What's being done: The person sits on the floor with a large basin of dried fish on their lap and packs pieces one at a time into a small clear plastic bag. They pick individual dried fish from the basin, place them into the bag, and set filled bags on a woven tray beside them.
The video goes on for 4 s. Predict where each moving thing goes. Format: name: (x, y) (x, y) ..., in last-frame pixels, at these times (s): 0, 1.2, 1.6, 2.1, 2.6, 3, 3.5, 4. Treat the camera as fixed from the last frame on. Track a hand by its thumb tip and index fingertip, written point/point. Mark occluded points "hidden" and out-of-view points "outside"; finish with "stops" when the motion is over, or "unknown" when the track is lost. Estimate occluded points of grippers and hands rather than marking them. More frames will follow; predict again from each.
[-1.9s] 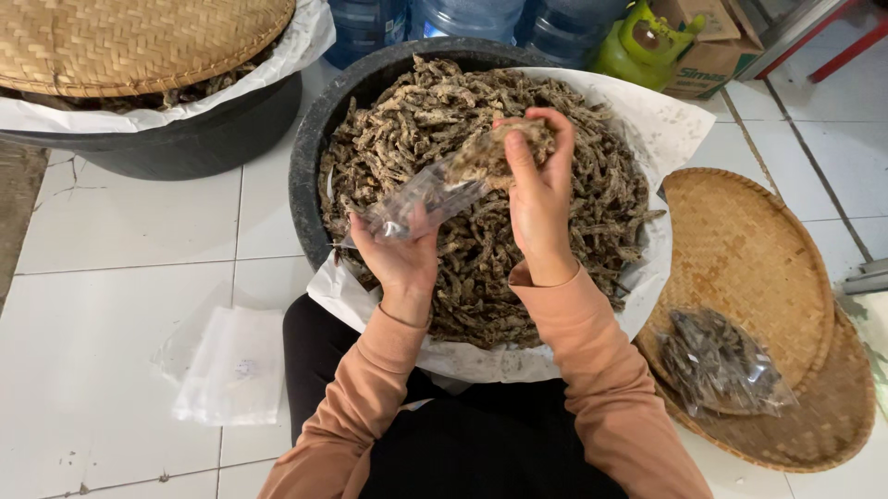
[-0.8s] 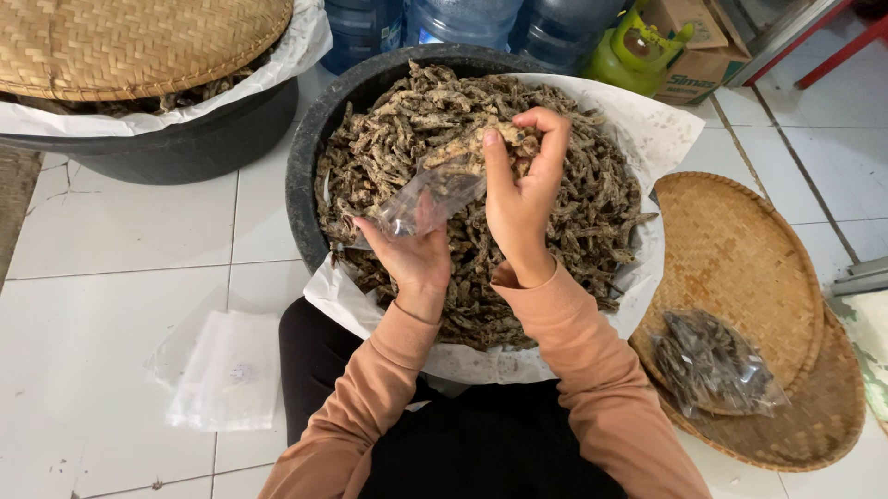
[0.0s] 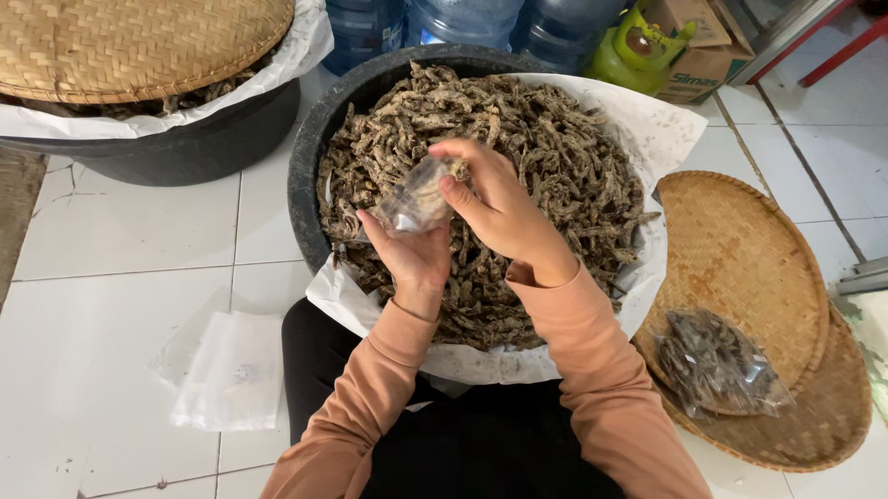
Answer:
clear plastic bag: (420, 195) (399, 206) (422, 214) (415, 218) (324, 209) (346, 205) (414, 221) (369, 211)
handful of dried fish: (436, 191) (413, 220) (408, 226) (403, 226) (321, 222) (335, 217) (398, 230) (355, 212)
dried fish piece: hidden hidden hidden hidden hidden (475, 253) (448, 226) hidden
left hand: (358, 215)/(405, 180) (345, 203)/(355, 175) (394, 211)/(408, 192) (362, 198)/(381, 194) (268, 215)/(292, 199) (286, 215)/(307, 198) (367, 215)/(387, 206) (317, 217)/(336, 198)
right hand: (440, 176)/(442, 147) (466, 247)/(468, 232) (448, 259)/(419, 225) (441, 253)/(404, 219) (425, 300)/(430, 283) (501, 267)/(501, 253) (464, 244)/(473, 249) (456, 258)/(437, 249)

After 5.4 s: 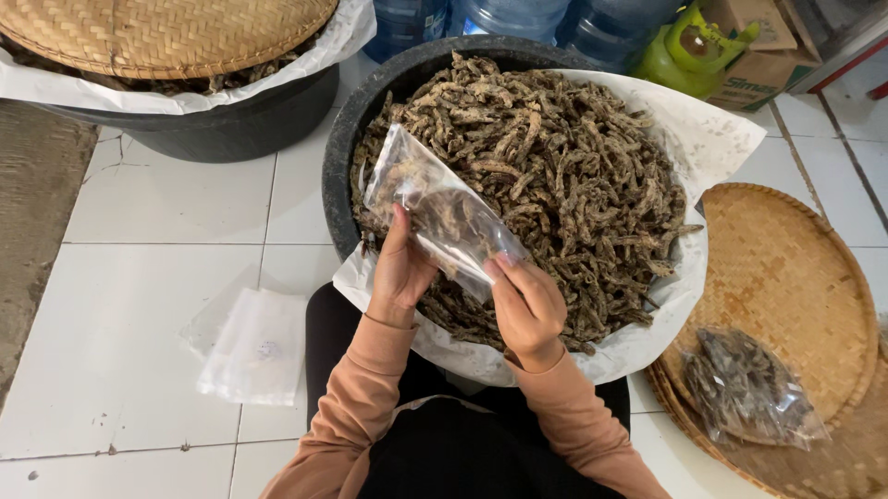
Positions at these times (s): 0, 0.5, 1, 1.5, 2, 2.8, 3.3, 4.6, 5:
clear plastic bag: (441, 211) (444, 202) (407, 199) (425, 209) (453, 220) (438, 211) (450, 210) (445, 214) (434, 219)
dried fish piece: hidden hidden hidden (466, 271) (527, 227) hidden hidden hidden hidden
dried fish piece: hidden hidden hidden hidden hidden hidden (551, 298) (491, 251) (478, 269)
left hand: (392, 206)/(424, 190) (399, 203)/(432, 189) (352, 203)/(382, 185) (372, 210)/(403, 193) (398, 226)/(432, 208) (382, 217)/(419, 200) (406, 211)/(431, 202) (392, 219)/(434, 200) (389, 216)/(429, 195)
right hand: (492, 269)/(489, 258) (482, 257)/(474, 217) (457, 331)/(464, 275) (482, 305)/(470, 267) (530, 244)/(553, 246) (524, 276)/(510, 255) (541, 304)/(548, 289) (502, 245)/(519, 244) (486, 256)/(503, 260)

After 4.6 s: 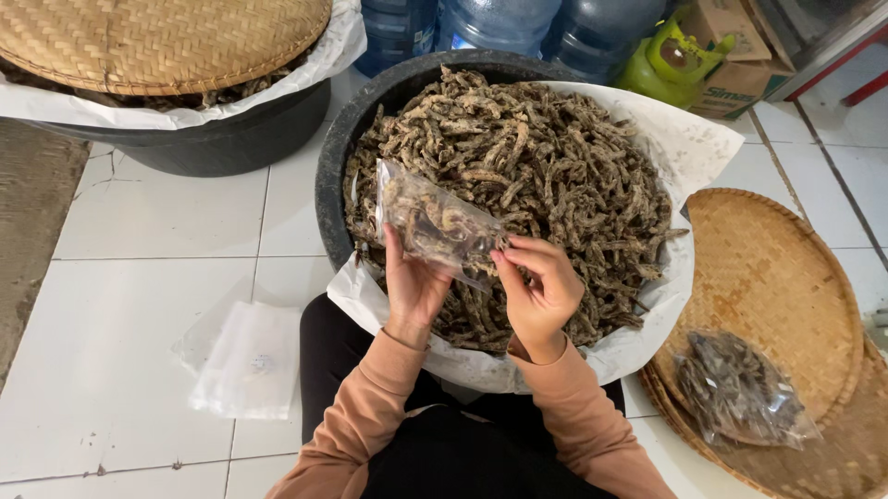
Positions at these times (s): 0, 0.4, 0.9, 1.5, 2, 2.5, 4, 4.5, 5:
clear plastic bag: (437, 223) (426, 228) (413, 221) (276, 242) (110, 306) (86, 291) (340, 164) (393, 175) (366, 173)
dried fish piece: (483, 258) (471, 276) hidden hidden hidden hidden hidden hidden hidden
dried fish piece: hidden hidden hidden hidden hidden hidden (417, 238) (492, 185) hidden
left hand: (385, 229)/(426, 210) (382, 226)/(421, 205) (379, 226)/(413, 207) (241, 259)/(268, 225) (87, 332)/(110, 288) (79, 309)/(108, 267) (291, 177)/(322, 160) (356, 183)/(380, 169) (335, 182)/(359, 167)
right hand: (494, 252)/(510, 250) (478, 263)/(495, 266) (464, 247)/(472, 234) (342, 279)/(322, 247) (205, 280)/(178, 282) (188, 258)/(165, 262) (432, 238)/(414, 217) (520, 208)/(532, 201) (462, 216)/(450, 201)

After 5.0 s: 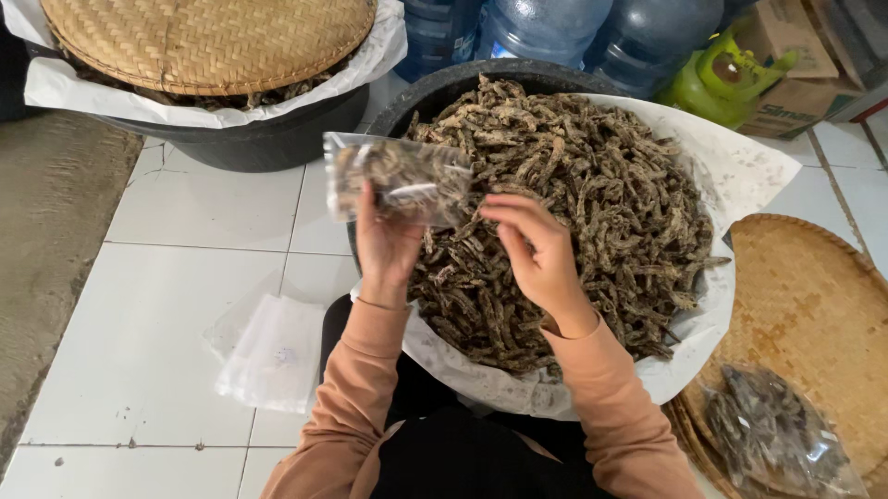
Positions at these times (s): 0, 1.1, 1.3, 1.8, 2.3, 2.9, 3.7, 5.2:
clear plastic bag: (397, 180) (670, 217) (842, 312) (791, 399) (744, 414) stops
clear plastic bag with small label: hidden hidden hidden hidden hidden (267, 337) (367, 202) (493, 244)
left hand: (366, 187)/(391, 173) (631, 225)/(656, 238) (789, 308)/(802, 327) (603, 272)/(599, 228) (310, 322)/(223, 316) (250, 292)/(249, 291) (336, 180)/(342, 173) (472, 203)/(478, 233)
right hand: (489, 228)/(478, 213) (640, 290)/(683, 277) (758, 363)/(825, 361) (734, 383)/(781, 385) (741, 433)/(776, 442) (716, 315)/(742, 315) (596, 239)/(626, 226) (548, 199)/(572, 142)

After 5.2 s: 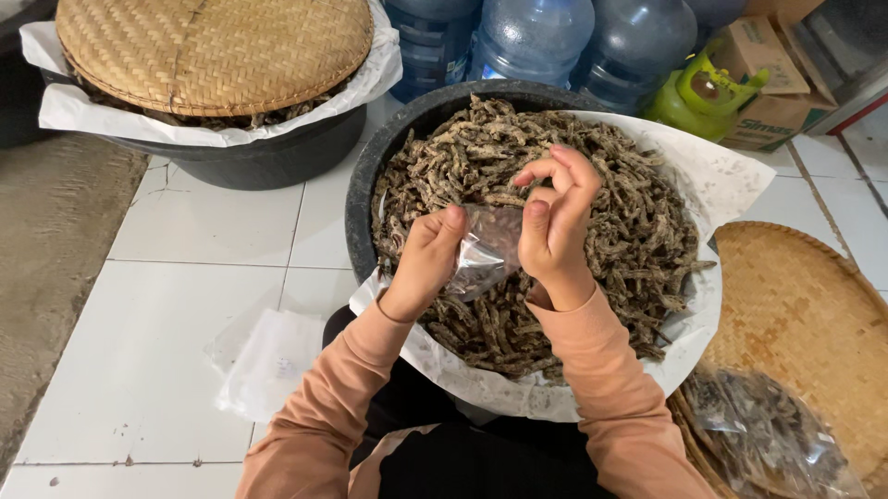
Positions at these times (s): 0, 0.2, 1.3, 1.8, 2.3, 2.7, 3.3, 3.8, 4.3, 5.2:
clear plastic bag with small label: (486, 249) (494, 249) (465, 266) (325, 210) (408, 210) (424, 207) (460, 212) (451, 214) (468, 202) (455, 214)
handful of dried fish: hidden hidden hidden hidden hidden (518, 222) (540, 194) (546, 212) (519, 160) (491, 192)
left hand: (466, 212)/(472, 240) (471, 233)/(476, 236) (434, 259)/(400, 180) (260, 198)/(240, 186) (340, 213)/(371, 211) (364, 212)/(397, 205) (396, 217)/(430, 206) (399, 217)/(437, 202) (409, 213)/(441, 198) (410, 217)/(446, 201)
right hand: (535, 204)/(556, 151) (552, 183)/(578, 140) (450, 277)/(452, 219) (442, 273)/(423, 251) (459, 289)/(445, 255) (525, 243)/(520, 221) (569, 199)/(543, 175) (579, 207)/(553, 188) (532, 163)/(513, 138) (510, 208)/(507, 186)

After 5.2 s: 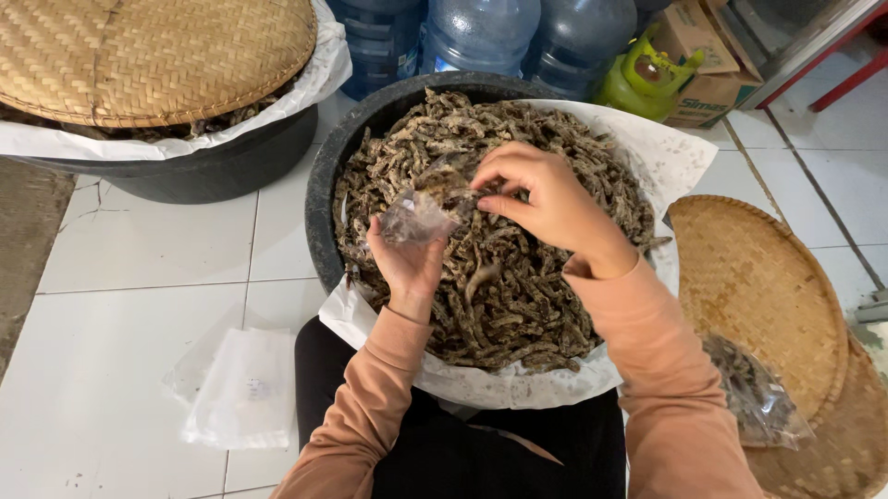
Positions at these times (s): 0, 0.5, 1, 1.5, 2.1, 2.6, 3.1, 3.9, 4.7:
clear plastic bag with small label: (420, 212) (428, 211) (412, 213) (440, 236) (413, 219) (418, 224) (423, 227) (402, 220) (387, 227)
handful of dried fish: (455, 189) (478, 192) (490, 200) (455, 243) (410, 225) (415, 228) (420, 232) (396, 224) (382, 227)
left hand: (374, 219)/(410, 199) (371, 226)/(403, 204) (357, 230)/(390, 207) (375, 215)/(382, 192) (355, 222)/(381, 196) (353, 226)/(382, 203) (370, 227)/(394, 205) (344, 225)/(371, 195) (350, 229)/(365, 213)
right hand: (476, 203)/(471, 181) (512, 202)/(519, 206) (532, 224)/(539, 226) (495, 260)/(499, 263) (451, 267)/(443, 230) (462, 259)/(455, 243) (461, 248)/(460, 239) (508, 287)/(505, 276) (459, 299)/(455, 281)

